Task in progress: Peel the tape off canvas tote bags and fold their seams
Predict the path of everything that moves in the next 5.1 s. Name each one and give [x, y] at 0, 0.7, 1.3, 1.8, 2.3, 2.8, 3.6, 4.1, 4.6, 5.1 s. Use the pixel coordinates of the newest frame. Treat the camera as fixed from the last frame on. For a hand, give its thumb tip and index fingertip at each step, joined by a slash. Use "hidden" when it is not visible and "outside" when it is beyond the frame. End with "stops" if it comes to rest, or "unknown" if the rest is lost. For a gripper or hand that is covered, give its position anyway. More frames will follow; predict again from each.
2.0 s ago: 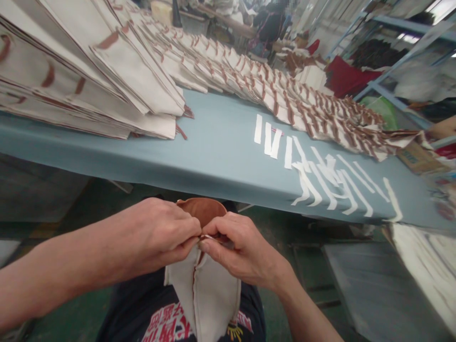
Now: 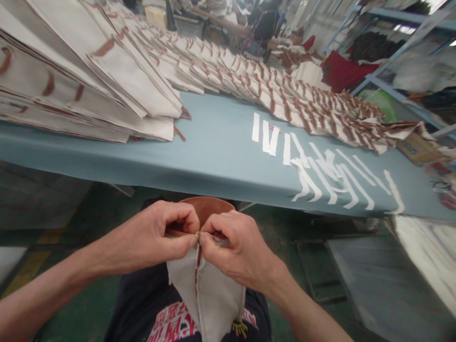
cream canvas tote bag with brown lining: [205, 280] [204, 279] [205, 279] [203, 278] [201, 281] [201, 277] [204, 272] [207, 266] [220, 264] [223, 256]
left hand: [188, 242]/[183, 246] [188, 241]/[178, 243] [188, 239]/[183, 244] [197, 245]/[186, 243] [198, 236]/[187, 239] [188, 240]/[183, 243] [184, 226]/[176, 236] [192, 220]/[188, 236] [199, 220]/[202, 234] [207, 226]/[218, 229]
right hand: [204, 238]/[208, 249] [200, 238]/[205, 247] [203, 239]/[209, 246] [206, 240]/[212, 247] [196, 244]/[209, 243] [192, 244]/[206, 247] [196, 235]/[210, 235] [209, 231]/[221, 238] [216, 232]/[236, 235] [216, 212]/[234, 232]

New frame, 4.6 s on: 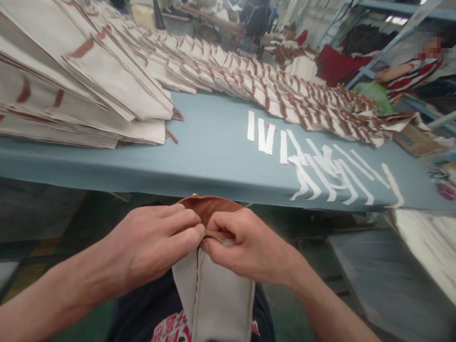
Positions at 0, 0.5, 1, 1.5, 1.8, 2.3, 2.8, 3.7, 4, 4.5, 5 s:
cream canvas tote bag with brown lining: [214, 280] [216, 272] [217, 274] [210, 276] [211, 279] [215, 285] [215, 281] [217, 282] [218, 286] [209, 283] [195, 277]
left hand: [189, 232]/[194, 246] [199, 238]/[211, 240] [197, 247]/[214, 243] [195, 234]/[202, 238] [193, 241]/[197, 248] [206, 241]/[185, 270] [224, 235]/[193, 260] [218, 245]/[195, 265] [230, 252]/[183, 278] [214, 238]/[182, 260] [194, 228]/[172, 247]
right hand: [209, 243]/[230, 247] [206, 225]/[229, 243] [206, 229]/[226, 249] [201, 236]/[225, 255] [197, 242]/[220, 257] [212, 246]/[229, 262] [221, 249]/[237, 261] [227, 248]/[234, 264] [219, 266]/[229, 276] [210, 251]/[221, 267] [196, 236]/[209, 249]

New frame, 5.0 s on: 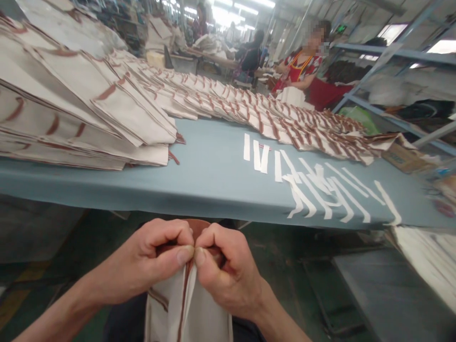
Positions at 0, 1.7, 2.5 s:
cream canvas tote bag with brown lining: [190, 294] [165, 294] [191, 290]
right hand: [192, 254]/[203, 267] [178, 287]/[203, 276] [183, 287]/[217, 261]

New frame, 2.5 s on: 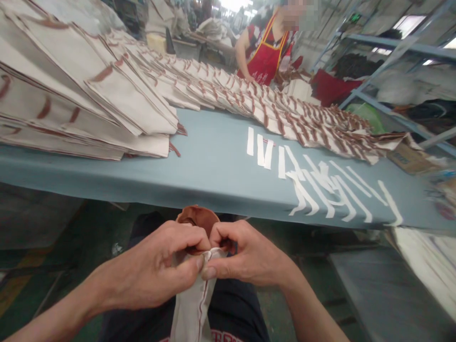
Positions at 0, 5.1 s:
cream canvas tote bag with brown lining: [194, 290] [202, 260]
right hand: [186, 288]/[220, 259] [213, 245]/[230, 267]

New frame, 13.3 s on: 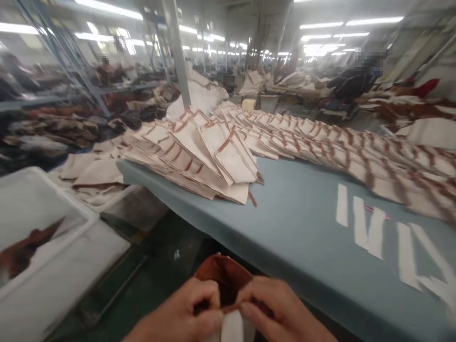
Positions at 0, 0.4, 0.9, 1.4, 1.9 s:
cream canvas tote bag with brown lining: [228, 312] outside outside outside outside
left hand: [226, 311]/[214, 318] [191, 309]/outside outside [277, 323]/[283, 340] [293, 327]/outside
right hand: [241, 308]/[233, 319] outside outside outside [304, 328]/[301, 335]

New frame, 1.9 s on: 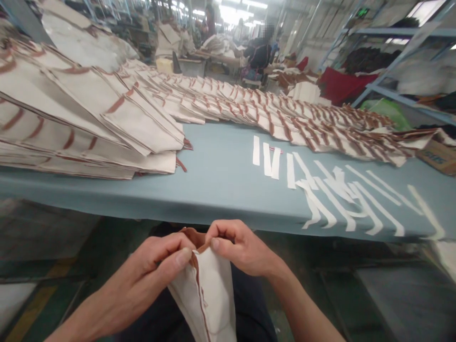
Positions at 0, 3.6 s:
white tape strip: [256, 150] [238, 263]
right hand: [207, 246]/[210, 252] [244, 271]/[248, 282]

